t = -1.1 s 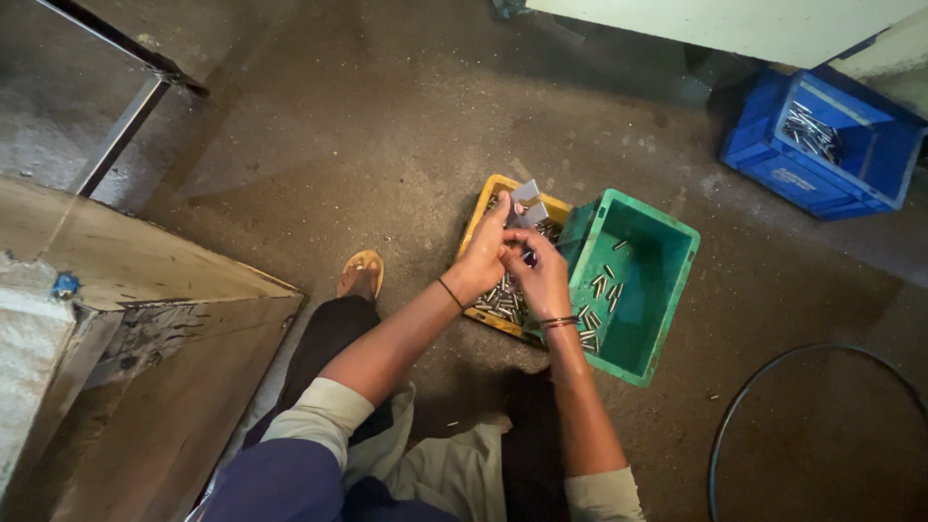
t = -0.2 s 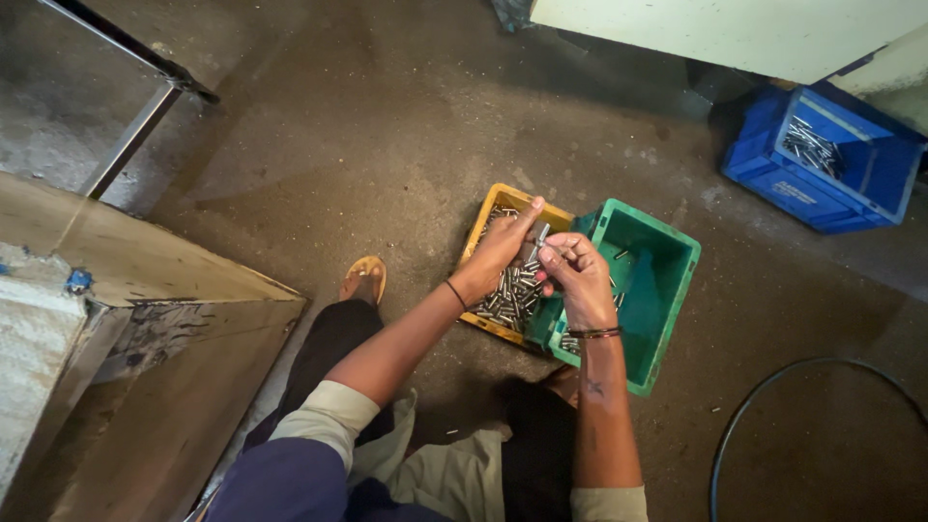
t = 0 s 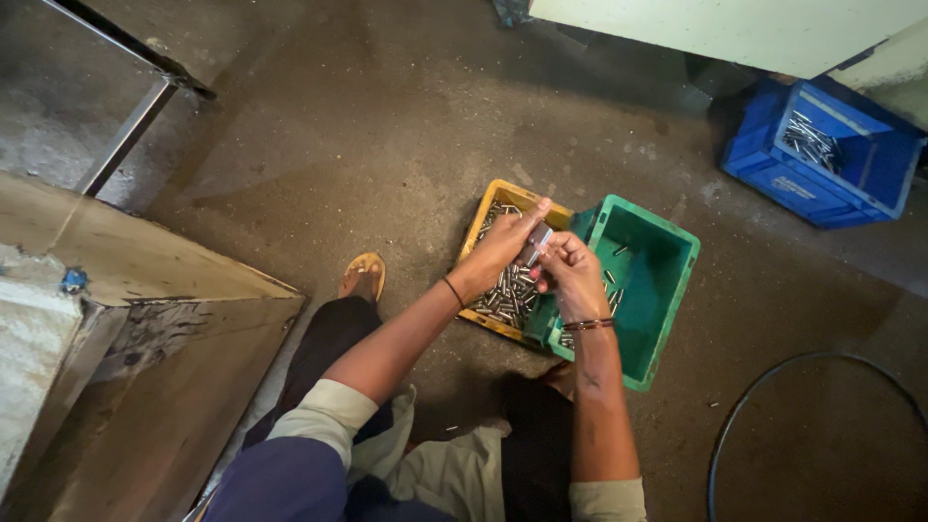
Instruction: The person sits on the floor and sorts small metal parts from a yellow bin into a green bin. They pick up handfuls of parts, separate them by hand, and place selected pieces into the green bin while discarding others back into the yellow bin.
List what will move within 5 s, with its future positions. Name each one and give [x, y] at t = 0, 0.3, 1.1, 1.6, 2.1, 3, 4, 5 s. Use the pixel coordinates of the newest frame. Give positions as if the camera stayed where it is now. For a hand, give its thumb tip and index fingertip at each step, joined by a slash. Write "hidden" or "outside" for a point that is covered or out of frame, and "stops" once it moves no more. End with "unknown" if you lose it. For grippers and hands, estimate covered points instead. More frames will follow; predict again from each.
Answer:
flat metal gauge plate: [535, 242] [529, 216] [525, 221] [535, 231] [534, 234] [524, 214] [521, 204] [539, 227]
handful of small metal pins: [545, 252] [555, 261] [555, 245] [555, 249] [547, 254] [553, 254] [567, 237] [559, 245]
left hand: [540, 204]/[535, 242] [511, 190]/[525, 215] [507, 190]/[523, 212] [529, 197]/[541, 226] [529, 199]/[540, 232] [514, 185]/[531, 211] [507, 177]/[541, 197] [529, 193]/[559, 220]
right hand: [541, 244]/[541, 242] [575, 234]/[560, 247] [559, 236]/[556, 225] [559, 239]/[555, 230] [549, 238]/[542, 231] [572, 233]/[553, 239] [566, 242]/[570, 236] [563, 243]/[563, 233]

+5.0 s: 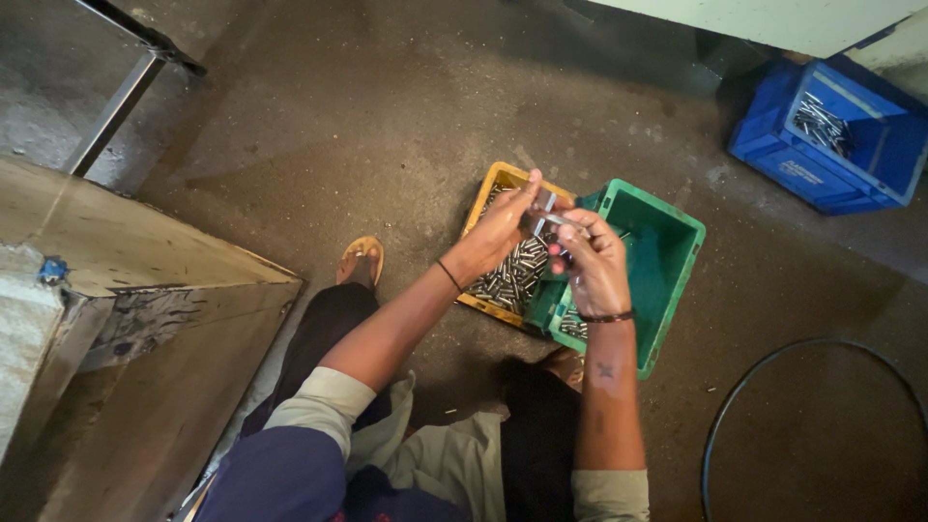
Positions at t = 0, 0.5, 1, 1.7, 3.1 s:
flat metal gauge plate: [541, 212] [525, 201] [522, 210] [532, 225] [530, 207]
left hand: [531, 176]/[562, 205] [508, 165]/[548, 181] [513, 169]/[528, 204] [526, 186]/[544, 216] [507, 176]/[537, 187]
right hand: [565, 229]/[565, 218] [575, 228]/[574, 212] [544, 229]/[562, 207] [564, 221]/[573, 214] [548, 218]/[553, 216]

